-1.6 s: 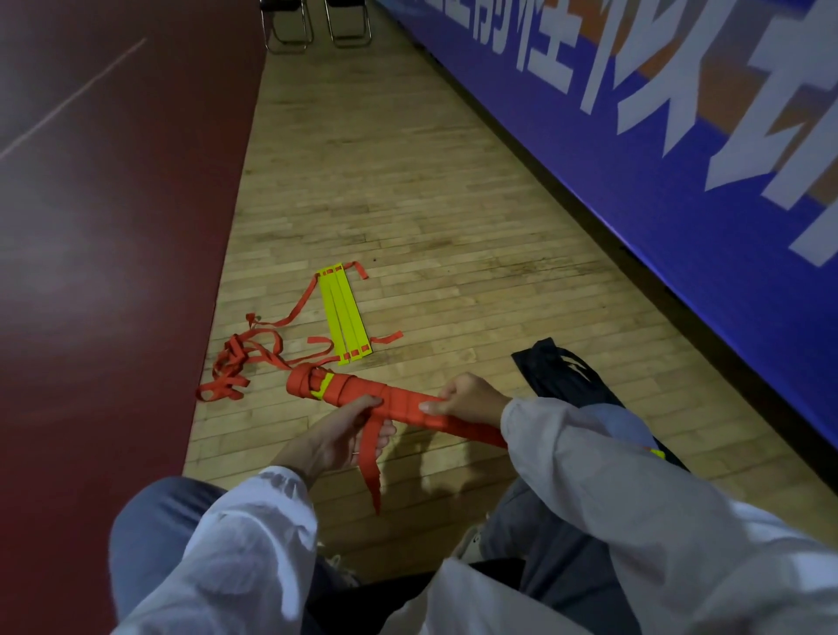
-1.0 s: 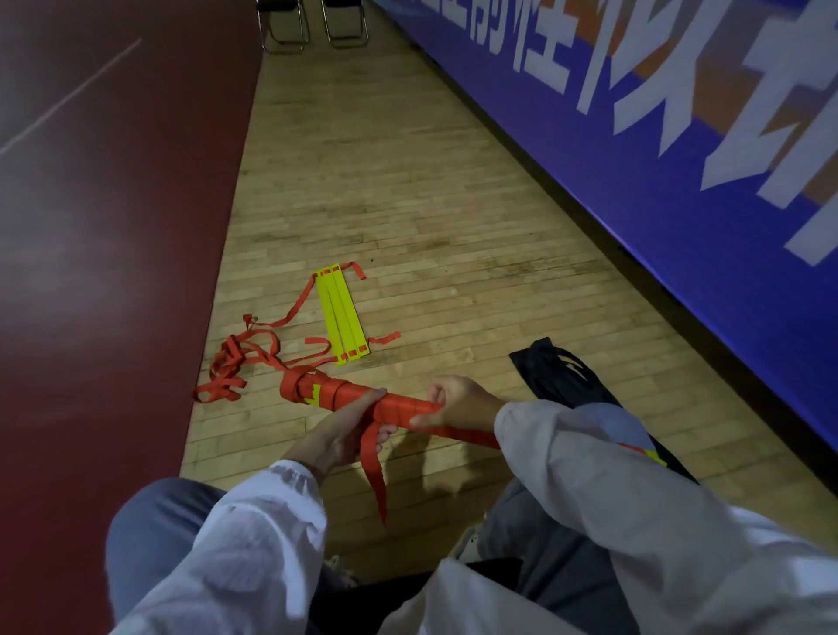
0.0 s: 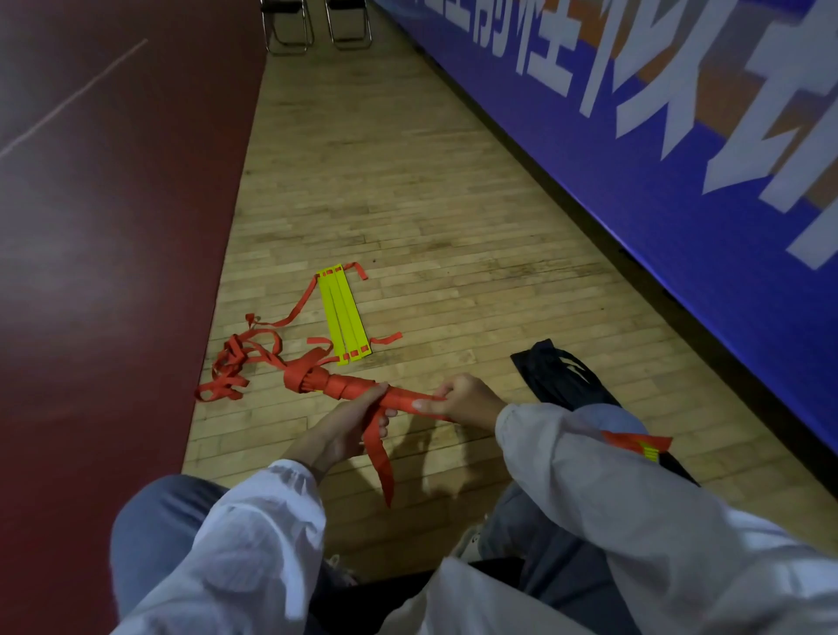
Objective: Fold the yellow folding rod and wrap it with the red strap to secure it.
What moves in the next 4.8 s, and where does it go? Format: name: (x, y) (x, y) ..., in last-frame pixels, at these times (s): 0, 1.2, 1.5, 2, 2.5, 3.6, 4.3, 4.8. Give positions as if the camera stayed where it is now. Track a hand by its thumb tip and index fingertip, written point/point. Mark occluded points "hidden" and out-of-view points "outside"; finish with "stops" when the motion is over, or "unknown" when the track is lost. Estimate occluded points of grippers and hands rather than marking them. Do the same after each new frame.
left hand: (389, 385)/(394, 416) (392, 395)/(398, 421) (395, 388)/(397, 423) (396, 398)/(395, 426) (394, 398)/(396, 429) (393, 411)/(390, 427) (395, 405)/(396, 428) (401, 400)/(399, 425)
right hand: (412, 403)/(432, 405) (420, 407)/(445, 403) (416, 415)/(442, 401) (413, 415)/(438, 409) (413, 411)/(439, 433) (413, 400)/(445, 416) (415, 411)/(436, 407) (416, 421)/(435, 409)

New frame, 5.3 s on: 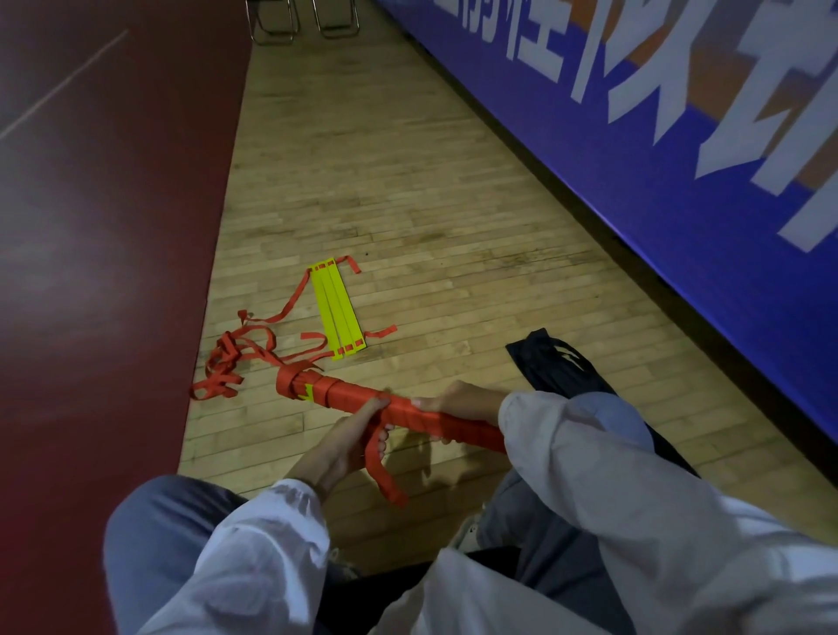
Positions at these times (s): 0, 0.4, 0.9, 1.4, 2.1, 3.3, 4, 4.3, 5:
right hand: (410, 400)/(430, 429) (412, 399)/(433, 419) (409, 418)/(425, 402) (415, 405)/(434, 418) (412, 419)/(429, 403) (415, 401)/(441, 422) (413, 417)/(436, 411) (414, 401)/(431, 411) (412, 415)/(441, 416)

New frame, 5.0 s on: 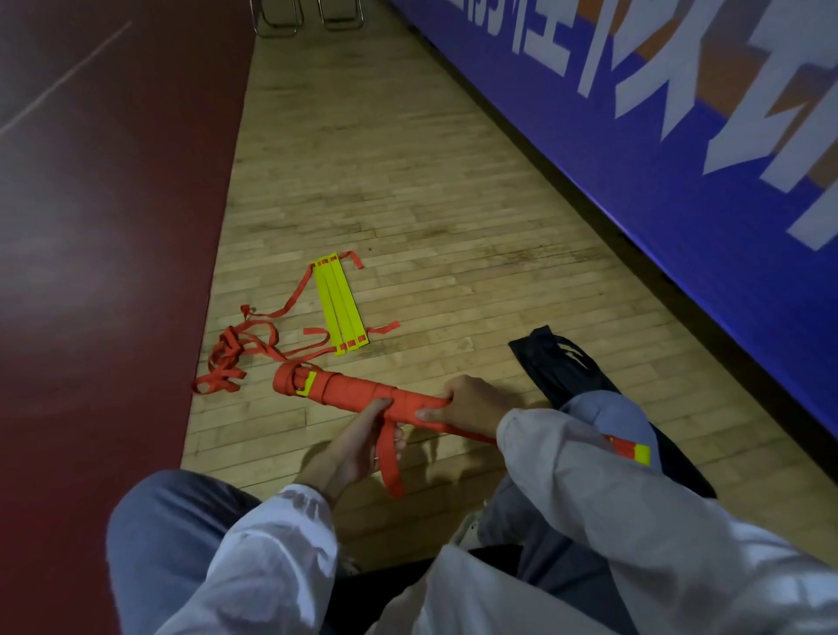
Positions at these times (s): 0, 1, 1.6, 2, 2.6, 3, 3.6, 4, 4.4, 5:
left hand: (392, 399)/(403, 426) (398, 403)/(405, 435) (396, 397)/(410, 426) (400, 403)/(403, 425) stops
right hand: (414, 412)/(443, 414) (418, 409)/(440, 433) (415, 410)/(439, 427) (415, 424)/(438, 417) (419, 405)/(439, 421) (422, 407)/(437, 415) (418, 421)/(438, 411) (417, 402)/(446, 429) stops

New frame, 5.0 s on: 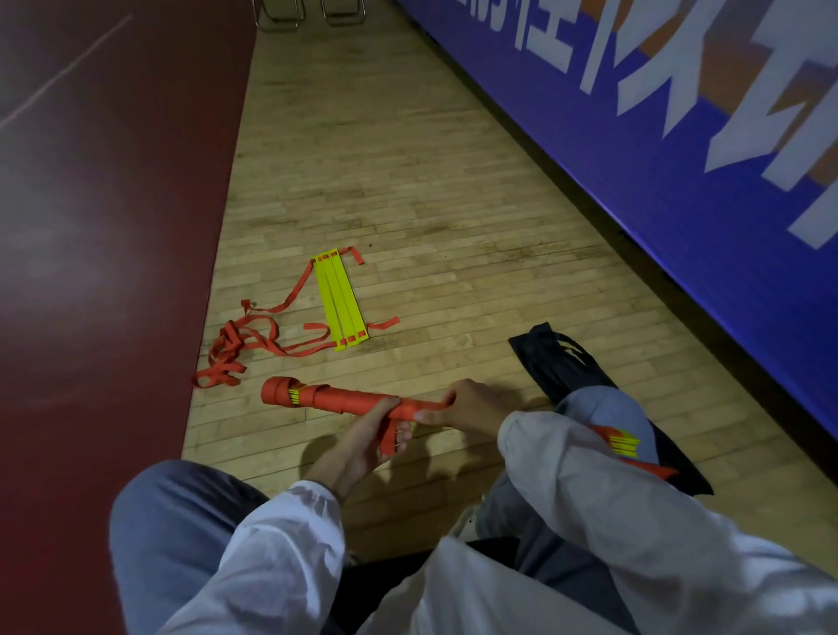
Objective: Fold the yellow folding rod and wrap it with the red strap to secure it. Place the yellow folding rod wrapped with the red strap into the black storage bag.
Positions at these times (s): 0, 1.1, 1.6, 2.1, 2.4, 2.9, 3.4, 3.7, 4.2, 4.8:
yellow folding rod wrapped in red strap: (443, 415) (453, 410) (474, 395) (540, 344) (596, 380) (621, 448) (626, 467) (594, 448) (587, 437) (570, 441)
black storage bag: (574, 372) (574, 372) (574, 372) (574, 372) (574, 372) (574, 372) (574, 372) (557, 367) (537, 358) (532, 349)
left hand: (401, 401)/(411, 418) (400, 419)/(409, 419) (426, 384)/(430, 393) (530, 330)/(533, 339) (588, 364)/(589, 368) (624, 439)/(615, 444) (590, 440)/(590, 424) (551, 399)/(547, 384) (532, 421)/(550, 400) (541, 417)/(539, 416)
right hand: (411, 415)/(441, 422) (430, 401)/(445, 404) (449, 388)/(470, 399) (532, 333)/(529, 349) (588, 370)/(583, 377) (617, 440)/(612, 448) (621, 460)/(617, 466) (585, 434)/(588, 450) (584, 418)/(607, 427) (565, 428)/(573, 440)

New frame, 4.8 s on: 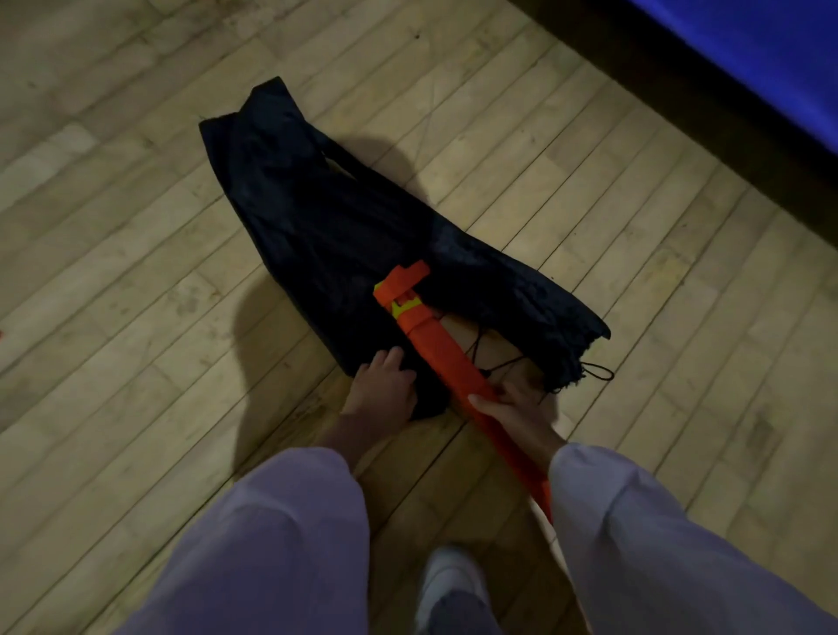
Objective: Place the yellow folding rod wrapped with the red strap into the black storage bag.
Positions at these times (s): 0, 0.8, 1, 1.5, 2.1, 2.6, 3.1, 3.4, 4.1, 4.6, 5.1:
yellow folding rod wrapped in red strap: (482, 403) (486, 417) (487, 420) (462, 408) (468, 406) (432, 396) (415, 374) (441, 358) (404, 378) hidden hidden
black storage bag: (327, 268) (321, 266) (321, 259) (318, 255) (343, 257) (344, 249) (356, 260) (366, 255) (337, 256) (333, 247) (344, 256)
left hand: (414, 388)/(412, 378) (374, 363)/(371, 337) (376, 353)/(357, 319) (386, 358)/(388, 294) (430, 429)/(433, 351) (405, 407)/(414, 397) (376, 352)/(391, 338) (396, 403)/(395, 392) (401, 397)/(385, 390) (391, 377)/(372, 370) (407, 385)/(413, 367)
right hand: (466, 393)/(483, 386) (480, 423)/(490, 417) (482, 431)/(492, 421) (461, 418)/(474, 410) (405, 309)/(432, 304) (416, 311)/(422, 319) (446, 397)/(444, 392) (433, 373)/(434, 363) (404, 355)/(411, 356) (389, 305)/(402, 310) (424, 344)/(432, 362)

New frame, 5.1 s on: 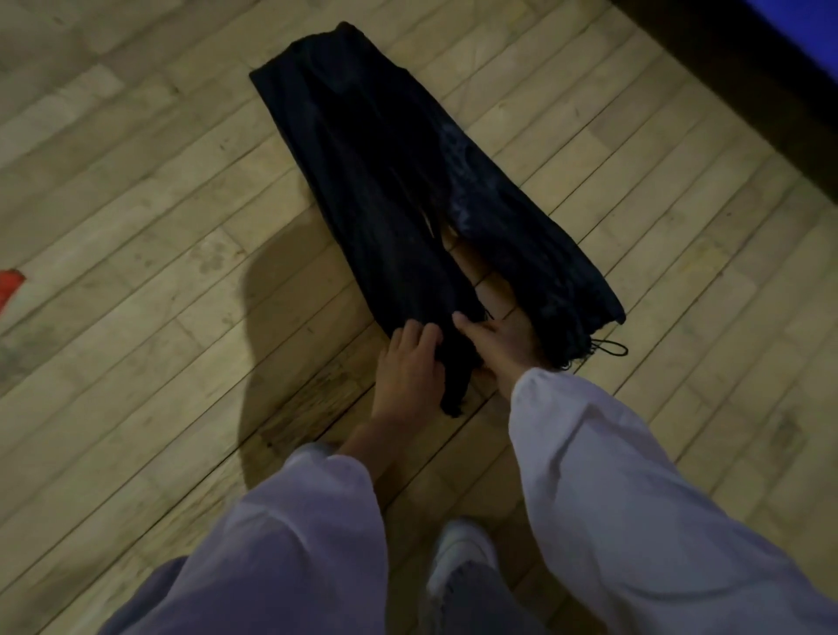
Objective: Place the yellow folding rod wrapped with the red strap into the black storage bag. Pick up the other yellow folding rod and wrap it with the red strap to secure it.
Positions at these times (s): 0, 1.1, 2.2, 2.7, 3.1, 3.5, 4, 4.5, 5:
black storage bag: (373, 223) (361, 185) stops

